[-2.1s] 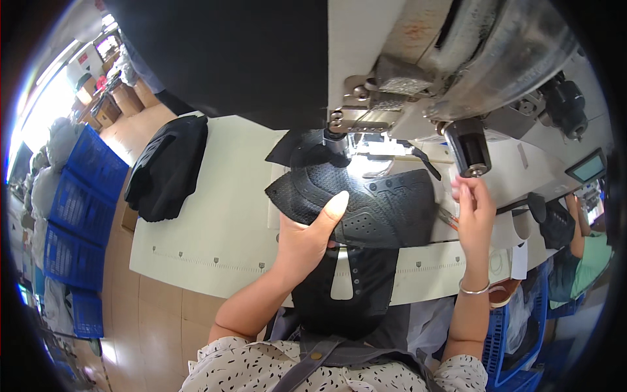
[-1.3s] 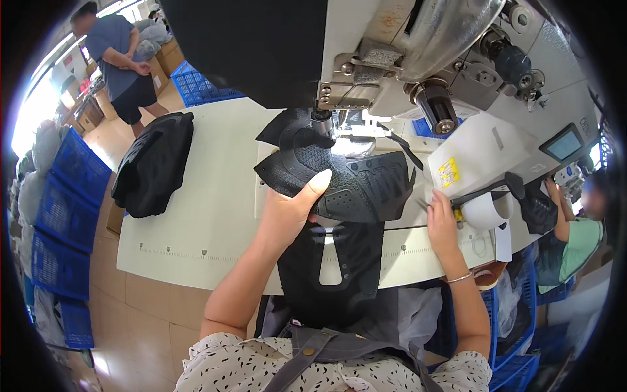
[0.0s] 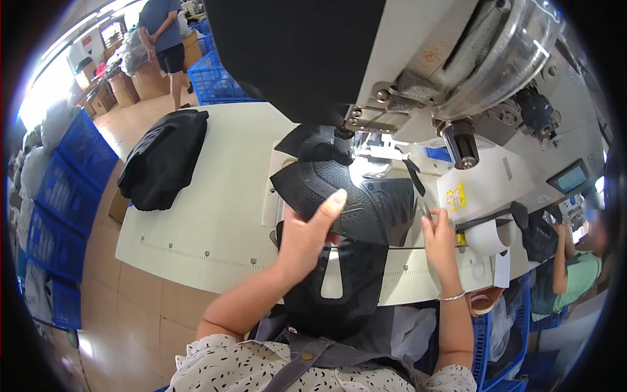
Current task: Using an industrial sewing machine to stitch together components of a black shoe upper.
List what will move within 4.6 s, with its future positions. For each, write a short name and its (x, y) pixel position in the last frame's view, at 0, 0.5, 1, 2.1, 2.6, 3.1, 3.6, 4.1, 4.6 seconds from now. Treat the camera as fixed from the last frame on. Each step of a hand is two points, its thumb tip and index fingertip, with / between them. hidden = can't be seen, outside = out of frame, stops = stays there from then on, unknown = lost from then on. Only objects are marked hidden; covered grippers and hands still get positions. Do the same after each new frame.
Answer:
black shoe upper: (338, 191) (346, 189) (359, 185) (363, 183) (356, 182) (358, 187) (351, 190) (336, 201) (336, 181)
orange-handled thread snips: (427, 213) (428, 245) stops
left hand: (341, 192)/(339, 192) (355, 201)/(354, 209) (357, 200)/(354, 207) (352, 190)/(348, 192) (347, 185)/(342, 186) (338, 173)/(339, 184) (354, 234)/(356, 231) (319, 224)/(327, 226) (304, 219)/(307, 217)
right hand: (428, 216)/(431, 214) (412, 180)/(411, 155) (413, 172)/(407, 155) (414, 163)/(408, 154) (416, 169)/(412, 156) (414, 181)/(412, 166) (396, 236)/(394, 215) (392, 245)/(388, 221) (419, 246)/(421, 226)

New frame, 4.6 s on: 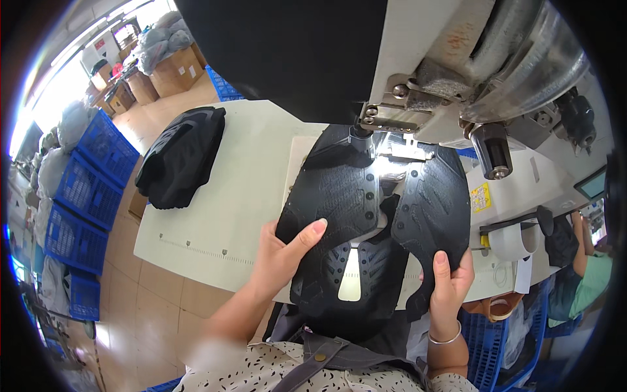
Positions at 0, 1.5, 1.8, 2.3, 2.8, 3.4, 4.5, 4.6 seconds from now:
black shoe upper: (348, 191) (316, 151) (265, 146) (264, 140) (252, 168) stops
black shoe upper: (350, 289) (350, 289) (350, 289) (344, 271) (341, 288) (363, 245) (399, 208) (399, 198)
left hand: (321, 221)/(325, 219) (314, 105)/(318, 98) (244, 165)/(245, 156) (282, 161)/(276, 141) (278, 189)/(275, 192) (342, 199)/(357, 189) (356, 211)/(360, 222) (356, 197)/(362, 205)
right hand: (441, 252)/(444, 229) (441, 158)/(434, 153) (409, 246)/(421, 221) (400, 261)/(415, 237) (439, 217)/(432, 204) (442, 204)/(433, 186) (442, 218)/(441, 196) (440, 206)/(437, 189)

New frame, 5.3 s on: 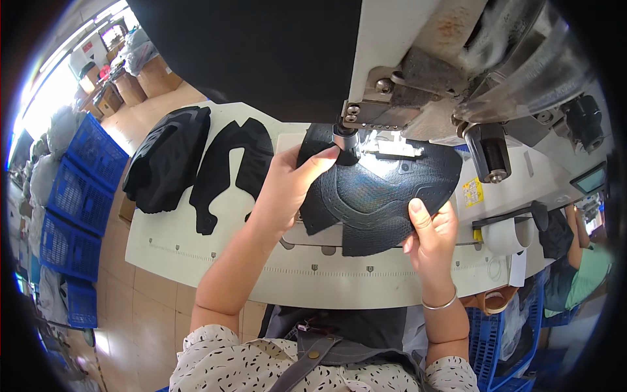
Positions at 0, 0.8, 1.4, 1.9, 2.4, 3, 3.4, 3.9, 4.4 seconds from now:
black shoe upper: (377, 191) (357, 196) (362, 196) (381, 191) (372, 197) (361, 211) (341, 210) (345, 198) (360, 169)
left hand: (332, 150)/(341, 153) (362, 201)/(365, 204) (355, 191)/(358, 190) (352, 181)/(349, 176) (347, 178)/(350, 181) (368, 260)/(371, 262) (310, 241)/(323, 232) (312, 231)/(317, 235) (312, 177)/(318, 196)
right hand: (415, 200)/(415, 194) (407, 279)/(397, 279) (444, 176)/(438, 157) (439, 179)/(437, 160) (438, 190)/(435, 169) (406, 254)/(414, 217) (402, 253)/(406, 217) (435, 256)/(438, 236) (438, 211)/(437, 197)

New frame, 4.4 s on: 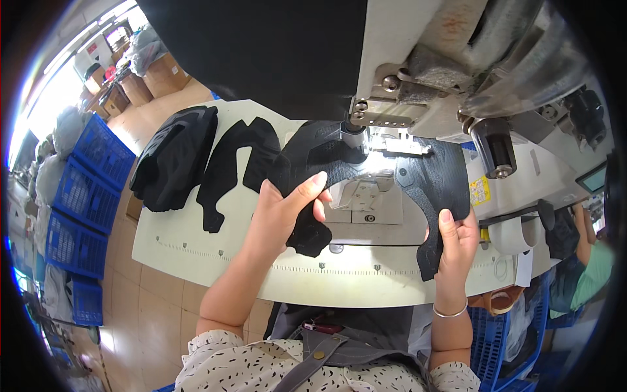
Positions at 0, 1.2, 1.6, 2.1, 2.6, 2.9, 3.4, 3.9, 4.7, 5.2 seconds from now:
black shoe upper: (367, 167) (247, 174) (242, 170) stops
stack of black shoe uppers: (174, 158) (174, 158) (174, 158) (174, 158) (177, 176) (150, 219) (182, 279) (210, 296) (237, 299) (346, 288)
left hand: (320, 175)/(326, 194) (224, 171)/(218, 171) (224, 167)/(216, 154) (166, 135)/(154, 129) (157, 165)/(157, 173) (136, 211)/(137, 211) (173, 312)/(188, 302) (222, 335)/(238, 332) (150, 286)/(178, 272) (243, 298)/(305, 289)
right hand: (445, 210)/(444, 195) (414, 227)/(407, 218) (409, 248)/(403, 240) (340, 246)/(335, 239) (190, 174)/(200, 154) (181, 229)/(181, 198) (290, 327)/(282, 327) (241, 334)/(236, 323) (277, 337)/(292, 311) (426, 248)/(414, 237)

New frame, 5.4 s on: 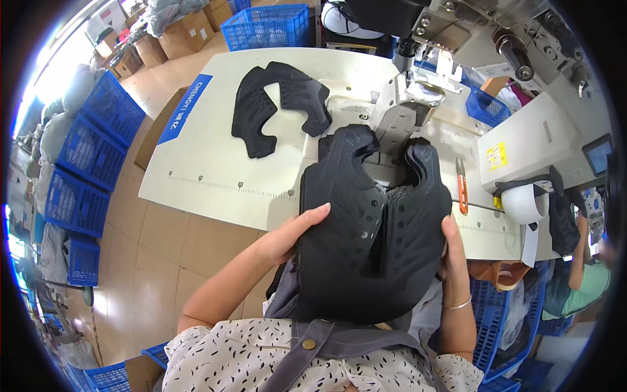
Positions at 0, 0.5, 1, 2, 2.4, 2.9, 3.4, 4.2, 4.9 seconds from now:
black shoe upper: (276, 100) (276, 100) (276, 100) (242, 107) (246, 101) stops
stack of black shoe uppers: (372, 235) (378, 210) (390, 186) (389, 178) (410, 192) stops
black shoe upper: hidden hidden hidden (389, 189) (403, 189) (408, 187) (412, 154) (410, 144) (421, 118)
left hand: (324, 208)/(339, 217) (334, 179)/(333, 176) (341, 156)/(329, 137) (218, 146)/(223, 120) (360, 223)/(331, 159) (384, 190)/(401, 178) (389, 140)/(397, 119) (390, 153)/(393, 166) (389, 86)/(395, 93)
right hand: (443, 217)/(434, 196) (438, 196)/(434, 179) (437, 170)/(429, 159) (430, 223)/(456, 189) (433, 223)/(455, 191) (468, 196)/(461, 171) (470, 166)/(464, 143) (466, 173)/(465, 153) (465, 125)/(458, 115)

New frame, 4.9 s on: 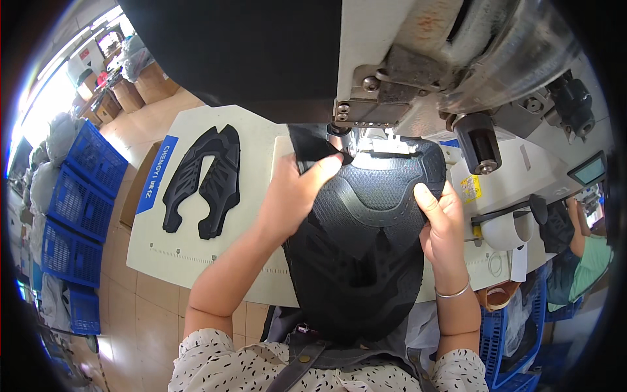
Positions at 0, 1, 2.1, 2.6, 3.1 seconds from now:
black shoe upper: (372, 186) (347, 190) (361, 191) (358, 194) (350, 209)
left hand: (333, 158)/(342, 160) (356, 207)/(359, 230) (345, 189)/(345, 198) (340, 183)/(347, 199) (359, 222)/(353, 238)
right hand: (424, 183)/(416, 171) (378, 298)/(365, 291) (433, 172)/(428, 152) (432, 187)/(426, 165) (428, 238)/(415, 212)

